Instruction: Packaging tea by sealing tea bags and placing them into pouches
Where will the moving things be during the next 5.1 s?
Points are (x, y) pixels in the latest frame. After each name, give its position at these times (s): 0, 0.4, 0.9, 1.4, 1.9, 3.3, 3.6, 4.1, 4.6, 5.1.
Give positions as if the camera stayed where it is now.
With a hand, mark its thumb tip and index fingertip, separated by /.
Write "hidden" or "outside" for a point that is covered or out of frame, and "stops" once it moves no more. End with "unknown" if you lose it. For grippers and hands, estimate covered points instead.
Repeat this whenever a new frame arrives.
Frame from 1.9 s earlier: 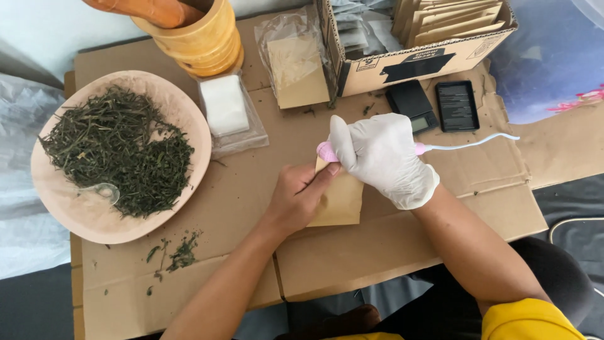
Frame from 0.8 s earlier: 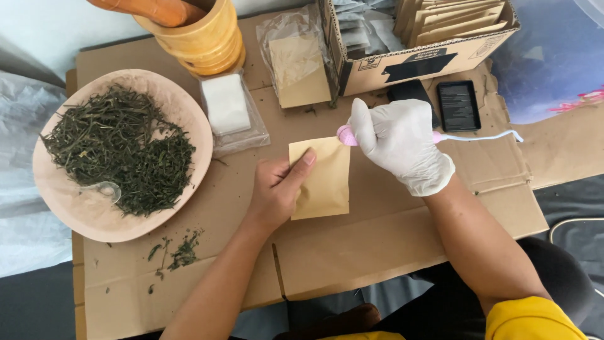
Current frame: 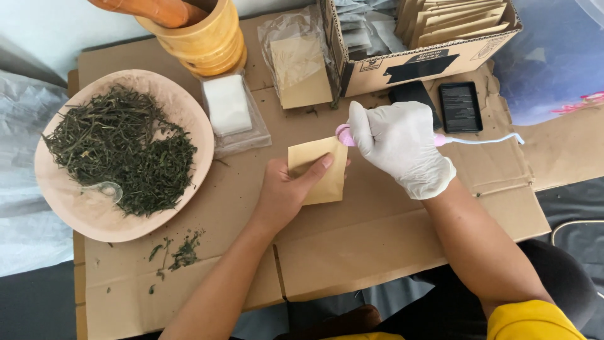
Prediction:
kraft paper pouch: (317, 171) (323, 178) (331, 189) (335, 191) (267, 155) (498, 5) (487, 7) (484, 19) (483, 22) (477, 28)
pink mini heat sealer: (389, 137) (382, 142) (368, 154) (366, 157) (377, 155) (355, 162) stops
left hand: (349, 157)/(349, 163) (338, 169)/(338, 174) (333, 180)/(334, 192) (338, 181)/(334, 196) (293, 132)/(295, 139) (462, 6)/(440, 10) (453, 13)/(443, 8) (450, 26)/(482, 1) (448, 28)/(479, 10) (444, 32)/(475, 12)
right hand: (353, 109)/(370, 143) (338, 121)/(364, 149) (327, 138)/(348, 162) (331, 135)/(353, 169) (326, 137)/(346, 153) outside/(587, 9) (537, 5)/(556, 31) (523, 21)/(531, 35) (519, 26)/(526, 34) (506, 35)/(509, 38)

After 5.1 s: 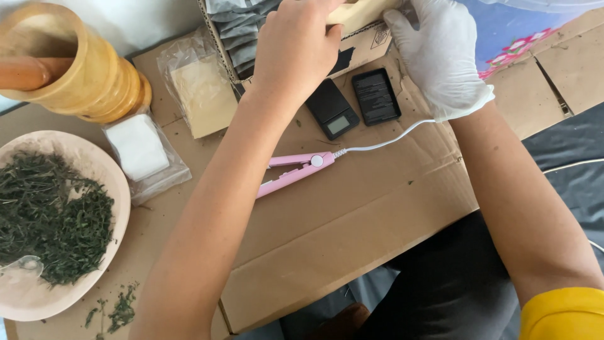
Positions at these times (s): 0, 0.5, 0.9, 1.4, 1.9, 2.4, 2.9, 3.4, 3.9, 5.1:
kraft paper pouch: (360, 15) (352, 17) (352, 23) (343, 32) (346, 37) (343, 34) hidden hidden hidden hidden
left hand: (323, 27)/(346, 2) (327, 31)/(323, 25) (323, 25)/(316, 27) (303, 34)/(312, 47) (297, 39)/(317, 54) (330, 26)/(329, 34) (302, 80)/(305, 60) (280, 87)/(272, 81) (280, 88)/(277, 83) (283, 88)/(284, 68)
right hand: (394, 15)/(400, 17) (392, 8)/(400, 17) (396, 7)/(389, 2) (398, 13)/(396, 21) (392, 33)/(373, 14) (373, 34)/(366, 7) (352, 62)/(316, 31) (328, 67)/(327, 57) (287, 35)/(280, 36) unknown

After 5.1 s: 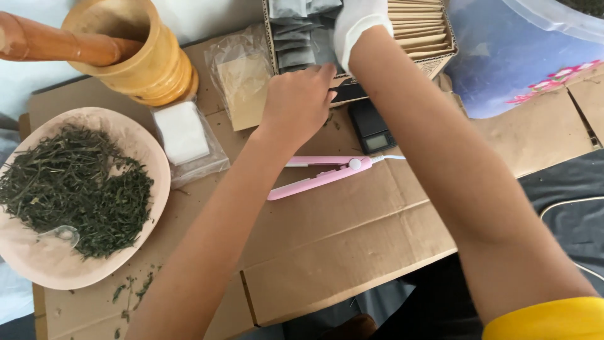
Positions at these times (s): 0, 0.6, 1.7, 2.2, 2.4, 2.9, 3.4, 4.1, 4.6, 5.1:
filled white tea bag: hidden hidden hidden hidden hidden (273, 130) (254, 176) (273, 188) (279, 187) (277, 184)
left hand: (324, 93)/(328, 74) (326, 94)/(321, 86) (315, 93)/(325, 86) (317, 92)/(322, 84) (310, 102)/(328, 74) (247, 176)/(291, 167) (238, 161)/(247, 153) (249, 172)/(259, 158) (258, 180)/(261, 172) (258, 182)/(257, 175)

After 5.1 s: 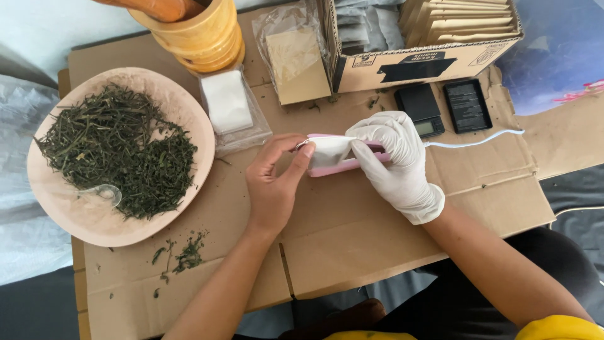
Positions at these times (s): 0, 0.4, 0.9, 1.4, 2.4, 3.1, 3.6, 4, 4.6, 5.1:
pink mini heat sealer: (363, 154) (363, 154) (359, 153) (377, 141) (369, 154) (360, 139) (370, 129) (371, 130) (362, 138) (357, 141)
filled white tea bag: (329, 152) (328, 157) (281, 137) (315, 153) (315, 172) (315, 166) (315, 161) (307, 161) (309, 169) (306, 175)
left hand: (311, 148)/(311, 142) (343, 162)/(341, 146) (280, 133)/(276, 118) (312, 149)/(317, 143) (336, 167)/(339, 154) (324, 161)/(332, 160) (317, 163)/(322, 154) (321, 159)/(324, 146) (325, 165)/(331, 160) (333, 163)/(332, 157)
right hand: (352, 140)/(347, 138) (354, 145)/(350, 143) (321, 178)/(326, 128) (341, 163)/(347, 112) (334, 173)/(341, 139) (330, 173)/(331, 141) (341, 157)/(339, 133) (340, 157)/(339, 130) (327, 170)/(326, 133) (322, 173)/(322, 135)

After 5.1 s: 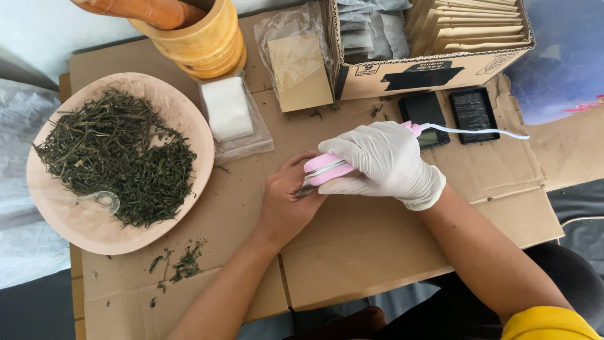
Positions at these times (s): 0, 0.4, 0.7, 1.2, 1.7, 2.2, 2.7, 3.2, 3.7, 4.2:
filled white tea bag: (306, 186) (311, 168) (317, 170) (321, 176) (321, 177) (321, 179) (321, 178) (322, 178) (323, 173) (324, 167)
left hand: (333, 175)/(332, 168) (321, 167)/(327, 161) (326, 168)/(334, 156) (326, 174)/(331, 157) (323, 173)/(330, 157) (324, 174)/(332, 161) (323, 173)/(331, 158) (323, 173)/(331, 162) (317, 171)/(326, 153) (322, 175)/(318, 147)
right hand: (322, 183)/(323, 146) (321, 192)/(316, 125) (322, 196)/(317, 135) (313, 185)/(323, 154) (314, 184)/(323, 153) (313, 186)/(321, 154) (314, 183)/(322, 155) (316, 186)/(322, 154) (317, 180)/(324, 149) (320, 168)/(329, 147)

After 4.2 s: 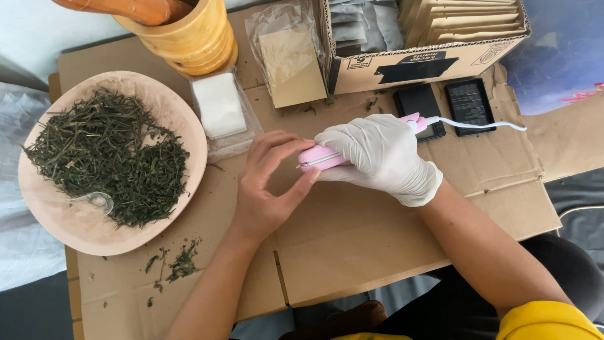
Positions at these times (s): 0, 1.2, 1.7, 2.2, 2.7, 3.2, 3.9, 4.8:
pink mini heat sealer: (361, 143) (354, 141) (356, 145) (352, 156) (350, 161) (342, 157) (342, 158) (359, 155)
filled white tea bag: (317, 162) (315, 158) (315, 157) (311, 171) (309, 180) (311, 182) (313, 186) (319, 181)
left hand: (315, 171)/(310, 142) (308, 165)/(300, 143) (309, 163)/(300, 141) (328, 181)/(316, 138) (331, 186)/(319, 159) (321, 183)/(311, 157) (320, 171)/(313, 158) (328, 178)/(327, 168)
right hand: (314, 163)/(322, 142) (319, 165)/(335, 129) (321, 166)/(339, 144) (321, 175)/(344, 155) (317, 179)/(342, 159) (307, 179)/(315, 148) (317, 147)/(317, 159) (350, 120)/(365, 162)

